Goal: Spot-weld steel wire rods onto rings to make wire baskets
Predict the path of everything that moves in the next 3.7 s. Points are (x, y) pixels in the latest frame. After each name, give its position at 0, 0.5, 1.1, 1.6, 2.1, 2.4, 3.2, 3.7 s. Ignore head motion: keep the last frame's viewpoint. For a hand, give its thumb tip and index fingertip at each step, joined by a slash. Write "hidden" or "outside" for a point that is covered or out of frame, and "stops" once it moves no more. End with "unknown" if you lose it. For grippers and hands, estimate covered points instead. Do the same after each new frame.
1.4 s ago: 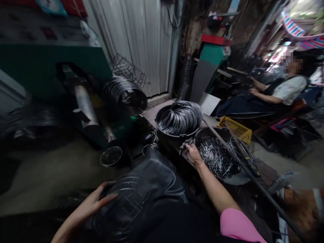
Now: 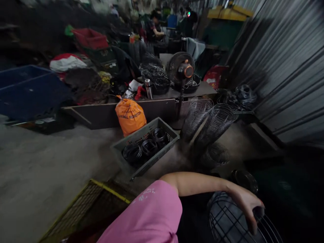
wire basket: (240, 221) (305, 232) outside outside outside outside (322, 242) outside
left hand: (260, 236)/(258, 223) outside/(312, 219) outside outside outside outside outside outside

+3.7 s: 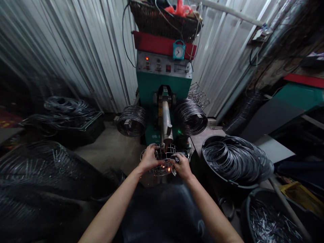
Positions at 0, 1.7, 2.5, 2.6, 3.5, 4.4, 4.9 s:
wire basket: (163, 160) (164, 154) (165, 178) (165, 179) (164, 168) (163, 161) (162, 157)
bunch of short steel rods: (176, 159) (203, 182) (174, 175) (174, 179) (171, 171) (176, 160) (189, 187)
left hand: (163, 160)/(159, 148) (158, 162)/(148, 146) (162, 186)/(162, 161) (161, 186)/(161, 161) (159, 174)/(161, 162) (161, 162)/(161, 149) (160, 156)/(158, 145)
right hand: (170, 158)/(169, 156) (195, 181)/(195, 177) (171, 180)/(169, 178) (171, 182)/(167, 181) (167, 174)/(163, 172) (171, 160)/(170, 154) (186, 185)/(187, 184)

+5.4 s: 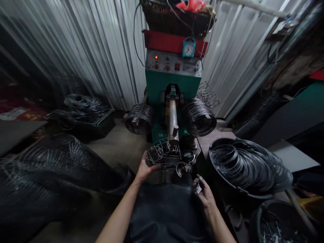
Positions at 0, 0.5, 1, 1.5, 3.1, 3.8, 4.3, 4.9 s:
wire basket: (165, 160) (164, 163) (169, 175) (169, 171) (167, 157) (169, 159) (165, 159) (167, 172)
bunch of short steel rods: (198, 186) (194, 192) (175, 178) (174, 177) (196, 190) (202, 202) (198, 195) (194, 194)
right hand: (198, 177)/(198, 177) (189, 193)/(187, 192) (173, 178)/(171, 175) (171, 178)/(166, 175) (194, 188)/(195, 186) (201, 193)/(202, 192) (197, 186)/(197, 184) (188, 195)/(185, 190)

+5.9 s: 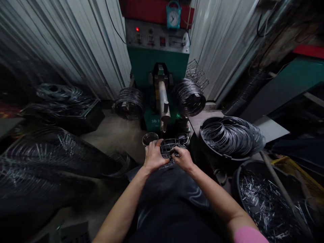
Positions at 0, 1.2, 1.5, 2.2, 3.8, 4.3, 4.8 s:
wire basket: (169, 153) (166, 152) (166, 148) (163, 143) (161, 136) (160, 143) (164, 151)
bunch of short steel rods: (176, 153) (172, 154) (170, 152) (169, 142) hidden (188, 160) (172, 149)
left hand: (167, 158)/(163, 140) (164, 155)/(160, 138) (162, 152)/(159, 135) (162, 144)/(158, 129) (157, 142)/(148, 129) (156, 149)/(146, 136) (163, 158)/(159, 138)
right hand: (173, 155)/(169, 152) (170, 156)/(166, 153) (169, 154)/(164, 151) (167, 145)/(163, 143) unknown

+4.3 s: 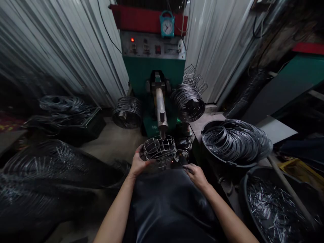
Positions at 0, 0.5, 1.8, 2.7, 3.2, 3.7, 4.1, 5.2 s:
wire basket: (158, 151) (163, 161) (163, 155) (162, 146) (160, 144) (157, 144) (158, 144) (164, 163)
bunch of short steel rods: (189, 169) (172, 158) (169, 157) (182, 150) (184, 172) (196, 169) (191, 166) (181, 167)
left hand: (154, 159)/(145, 144) (162, 168)/(157, 147) (158, 159)/(155, 141) (161, 149)/(153, 134) (159, 144)/(150, 131) (155, 151)/(142, 137) (153, 152)/(144, 143) (159, 171)/(152, 152)
right hand: (185, 169)/(181, 168) (169, 162)/(167, 159) (165, 159)/(162, 157) (178, 150)/(179, 148) (182, 171)/(182, 169) (194, 160)/(195, 160) (190, 159)/(191, 158) (178, 175)/(176, 168)

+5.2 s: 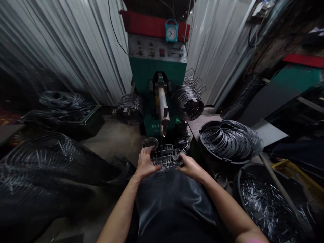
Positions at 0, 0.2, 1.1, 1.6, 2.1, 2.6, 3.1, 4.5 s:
wire basket: (165, 157) (164, 159) (165, 154) (163, 147) (163, 148) (163, 144) (163, 141) (163, 147)
bunch of short steel rods: (180, 161) (171, 158) (169, 158) (169, 147) (168, 146) (172, 145) (180, 170) hidden
left hand: (160, 165)/(154, 147) (161, 168)/(158, 148) (161, 159)/(159, 141) (160, 149)/(158, 134) (161, 147)/(158, 133) (163, 142)/(157, 129) (162, 139)/(156, 128) unknown
right hand: (178, 168)/(176, 162) (171, 162)/(169, 158) (167, 159)/(163, 158) (166, 148)/(163, 148) (166, 147)/(164, 147) (168, 143)/(164, 139) (177, 169)/(175, 170) (167, 130)/(167, 132)

